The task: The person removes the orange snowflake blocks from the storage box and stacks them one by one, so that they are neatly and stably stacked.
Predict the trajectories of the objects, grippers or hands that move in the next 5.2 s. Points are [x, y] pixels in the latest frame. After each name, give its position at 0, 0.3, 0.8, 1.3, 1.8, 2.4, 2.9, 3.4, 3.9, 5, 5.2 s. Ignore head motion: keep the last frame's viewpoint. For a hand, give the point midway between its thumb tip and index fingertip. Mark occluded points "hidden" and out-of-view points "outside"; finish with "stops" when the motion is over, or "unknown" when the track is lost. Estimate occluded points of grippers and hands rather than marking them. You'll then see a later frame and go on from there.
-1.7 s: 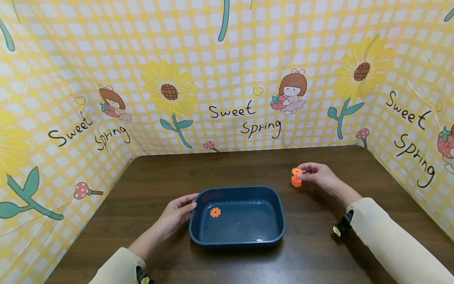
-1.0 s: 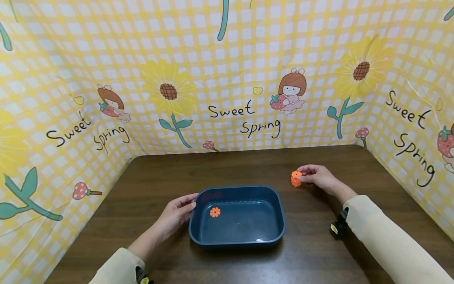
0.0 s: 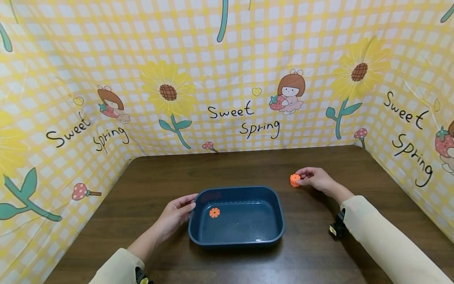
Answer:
right hand: [288, 177] [288, 177] [288, 178] [287, 171] [270, 166] [241, 177] [223, 188] [212, 200] [208, 207] [205, 212] [205, 213]

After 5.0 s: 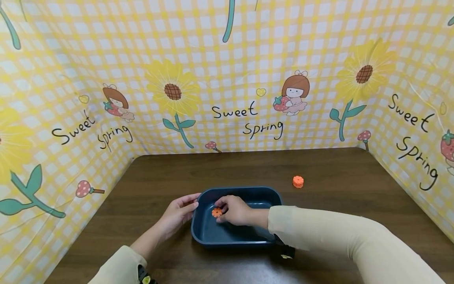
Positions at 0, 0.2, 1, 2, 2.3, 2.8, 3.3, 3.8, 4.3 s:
orange snowflake block: [217, 212] [217, 213] [216, 216] [217, 219] [217, 219] [219, 215] [224, 210] [234, 198] [248, 184]
right hand: [208, 212] [208, 212] [206, 216] [208, 218] [208, 218] [210, 215] [215, 208] [226, 196] [241, 182]

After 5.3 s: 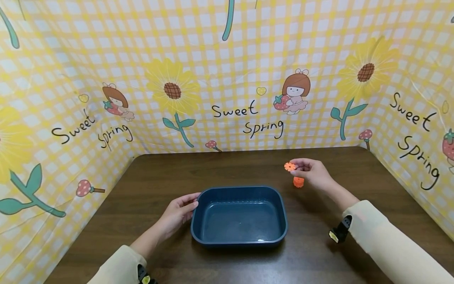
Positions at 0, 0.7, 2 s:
orange snowflake block: [290, 166] [301, 173] [299, 178]
right hand: [282, 167] [293, 172] [291, 178]

